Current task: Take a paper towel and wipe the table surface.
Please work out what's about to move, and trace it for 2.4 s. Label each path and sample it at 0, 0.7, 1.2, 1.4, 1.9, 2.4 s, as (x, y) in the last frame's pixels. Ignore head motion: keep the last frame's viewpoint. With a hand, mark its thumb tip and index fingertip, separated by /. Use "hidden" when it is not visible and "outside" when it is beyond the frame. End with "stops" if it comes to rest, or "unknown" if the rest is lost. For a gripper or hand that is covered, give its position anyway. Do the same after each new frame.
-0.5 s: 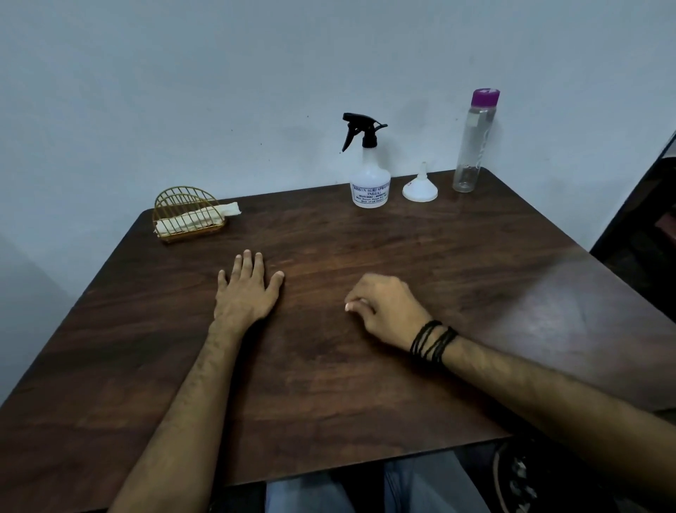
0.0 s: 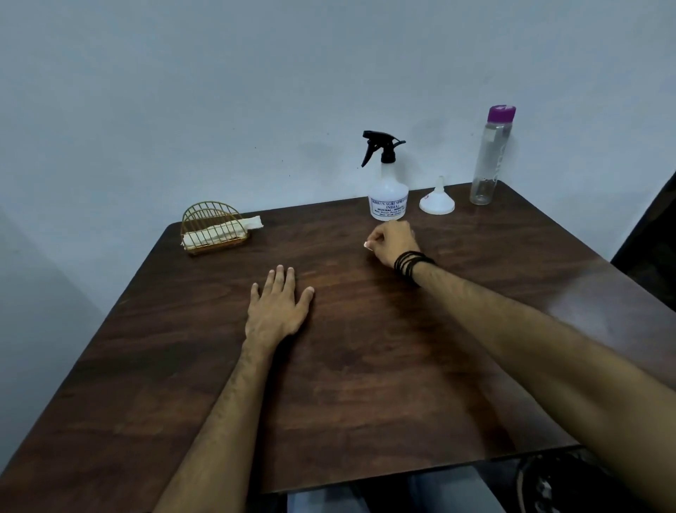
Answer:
crumpled white paper towel: (367, 244) (324, 316) (421, 266) (478, 282) outside outside
left hand: (308, 286)/(288, 266) (296, 286)/(272, 271) (403, 312)/(378, 283) (494, 343)/(467, 304) outside outside/(594, 503)
right hand: (366, 244)/(369, 245) (325, 315)/(325, 312) (434, 255)/(427, 250) (492, 266)/(488, 263) outside (624, 510)/outside

